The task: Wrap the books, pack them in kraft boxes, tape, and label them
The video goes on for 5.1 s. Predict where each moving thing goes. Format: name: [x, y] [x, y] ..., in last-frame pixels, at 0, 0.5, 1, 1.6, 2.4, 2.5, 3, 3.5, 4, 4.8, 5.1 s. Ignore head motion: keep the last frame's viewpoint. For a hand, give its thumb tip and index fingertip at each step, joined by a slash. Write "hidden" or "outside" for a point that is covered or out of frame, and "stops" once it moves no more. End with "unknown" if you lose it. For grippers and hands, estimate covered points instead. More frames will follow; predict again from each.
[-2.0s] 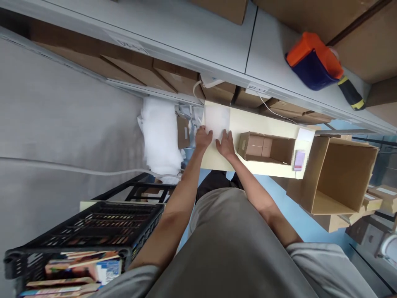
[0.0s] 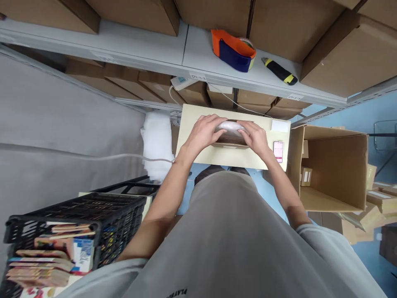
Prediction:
book wrapped in white foam: [230, 127] [231, 135] [230, 138] [230, 136] hidden hidden hidden hidden hidden hidden hidden
orange and blue tape dispenser: [234, 50] [234, 50] [234, 50] [234, 50] [234, 50] [234, 50] [234, 50] [225, 46] [189, 102] [190, 130] [207, 132]
left hand: [222, 132]/[228, 122] [222, 136]/[228, 133] [222, 137]/[229, 132] [222, 147]/[223, 138] [213, 132]/[217, 132] [212, 132]/[215, 130] [215, 120]/[220, 116] [207, 78]/[218, 71] [187, 125]/[187, 123] [167, 123]/[172, 123] [185, 121]/[190, 124]
right hand: [237, 130]/[233, 124] [241, 136]/[239, 136] unknown

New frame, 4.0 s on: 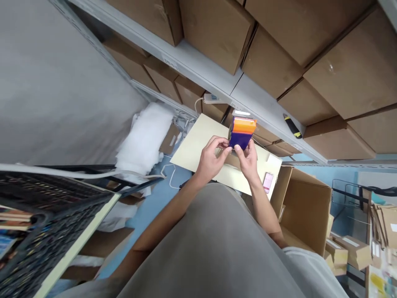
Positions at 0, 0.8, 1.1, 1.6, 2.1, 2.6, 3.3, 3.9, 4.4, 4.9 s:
small kraft box: [233, 159] [233, 159] [233, 159] [233, 159] [233, 159] [235, 156] [239, 158] stops
orange and blue tape dispenser: [242, 132] [234, 151] [236, 154] [248, 157] [244, 159] [243, 159] [270, 169] [270, 170] [267, 171] [261, 169]
left hand: [231, 146]/[230, 144] [228, 143]/[225, 143] [228, 142]/[227, 144] [214, 139]/[212, 141] [213, 144]/[212, 145] [221, 149]/[216, 147] [228, 170]/[234, 146] stops
right hand: [236, 146]/[236, 138] [232, 163]/[233, 158] [236, 164]/[236, 161] [250, 166]/[254, 167] [243, 165]/[246, 166] [243, 164]/[247, 166] [271, 173]/[272, 176] [271, 175]/[271, 173] [266, 177]/[268, 176] [255, 173]/[256, 172]

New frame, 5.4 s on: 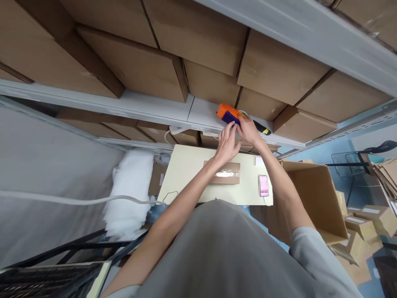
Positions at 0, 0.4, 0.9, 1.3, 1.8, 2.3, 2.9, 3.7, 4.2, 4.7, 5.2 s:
small kraft box: [222, 173] [222, 173] [223, 171] [223, 172] [223, 170] [217, 165] [206, 171] stops
orange and blue tape dispenser: [230, 115] [226, 116] [226, 116] [226, 116] [226, 116] [226, 116] [226, 116] [219, 140] [235, 194] [244, 207] [243, 208]
left hand: [239, 142]/[238, 124] [221, 149]/[218, 137] [212, 171]/[206, 171] [209, 171]/[208, 172] [219, 171]/[207, 168] [200, 169]/[201, 163] [181, 181]/[187, 176] [207, 173]/[208, 167] [234, 208]/[233, 206] [238, 203]/[236, 198] [239, 208]/[237, 208]
right hand: [235, 124]/[235, 121] [231, 119]/[232, 115] [237, 171]/[239, 166] [237, 170]/[237, 166] [228, 170]/[240, 169] [233, 174]/[234, 175] [225, 184]/[224, 183] [222, 149]/[225, 141] [234, 205]/[231, 200] [246, 214]/[245, 208] [248, 213]/[247, 208]

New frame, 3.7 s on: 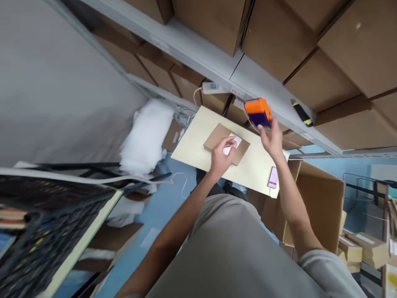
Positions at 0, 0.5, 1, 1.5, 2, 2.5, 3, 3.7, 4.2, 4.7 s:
small kraft box: [226, 144] [226, 144] [226, 144] [226, 144] [226, 144] [226, 144] [229, 141] [233, 138] [231, 138] [232, 147]
orange and blue tape dispenser: [258, 113] [252, 175] [258, 191] [256, 192] [254, 174] [251, 171] [252, 172] [241, 171] [258, 149] [239, 166]
left hand: [234, 143]/[234, 138] [246, 188]/[244, 186] [255, 185]/[253, 179] [254, 190]/[250, 189] [222, 163]/[221, 164] [222, 157]/[222, 156] unknown
right hand: [257, 123]/[260, 117] [248, 185]/[244, 179] [255, 198]/[254, 192] [256, 198]/[255, 193] [254, 180]/[255, 178] [251, 176]/[254, 171] [250, 178]/[252, 176] [241, 179]/[241, 176] [260, 154]/[259, 151] [244, 171]/[239, 166]

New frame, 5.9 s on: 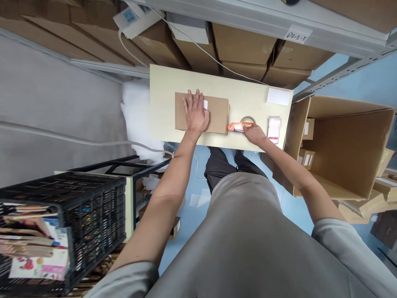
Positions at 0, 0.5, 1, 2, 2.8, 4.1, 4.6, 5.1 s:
small kraft box: [202, 113] [192, 113] [194, 113] [167, 114] [190, 109] [193, 111] [195, 115] [200, 115]
orange and blue tape dispenser: [242, 126] [225, 141] [243, 122] outside outside stops
left hand: [213, 107]/[206, 93] [223, 126]/[223, 118] [222, 130]/[223, 122] [179, 24]/outside [199, 121]/[205, 122] [210, 130]/[213, 132] [217, 92]/[213, 93] [179, 103]/[184, 111]
right hand: [244, 133]/[244, 129] [232, 147]/[227, 142] [243, 129]/[247, 122] outside [225, 89]/[229, 80] unknown

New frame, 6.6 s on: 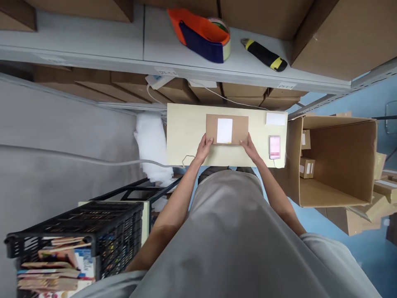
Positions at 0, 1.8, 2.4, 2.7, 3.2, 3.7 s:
white label: [275, 118] [273, 118] [259, 115] stops
right hand: [241, 138]/[246, 129] [285, 119]/[281, 122] [267, 119]/[265, 112] stops

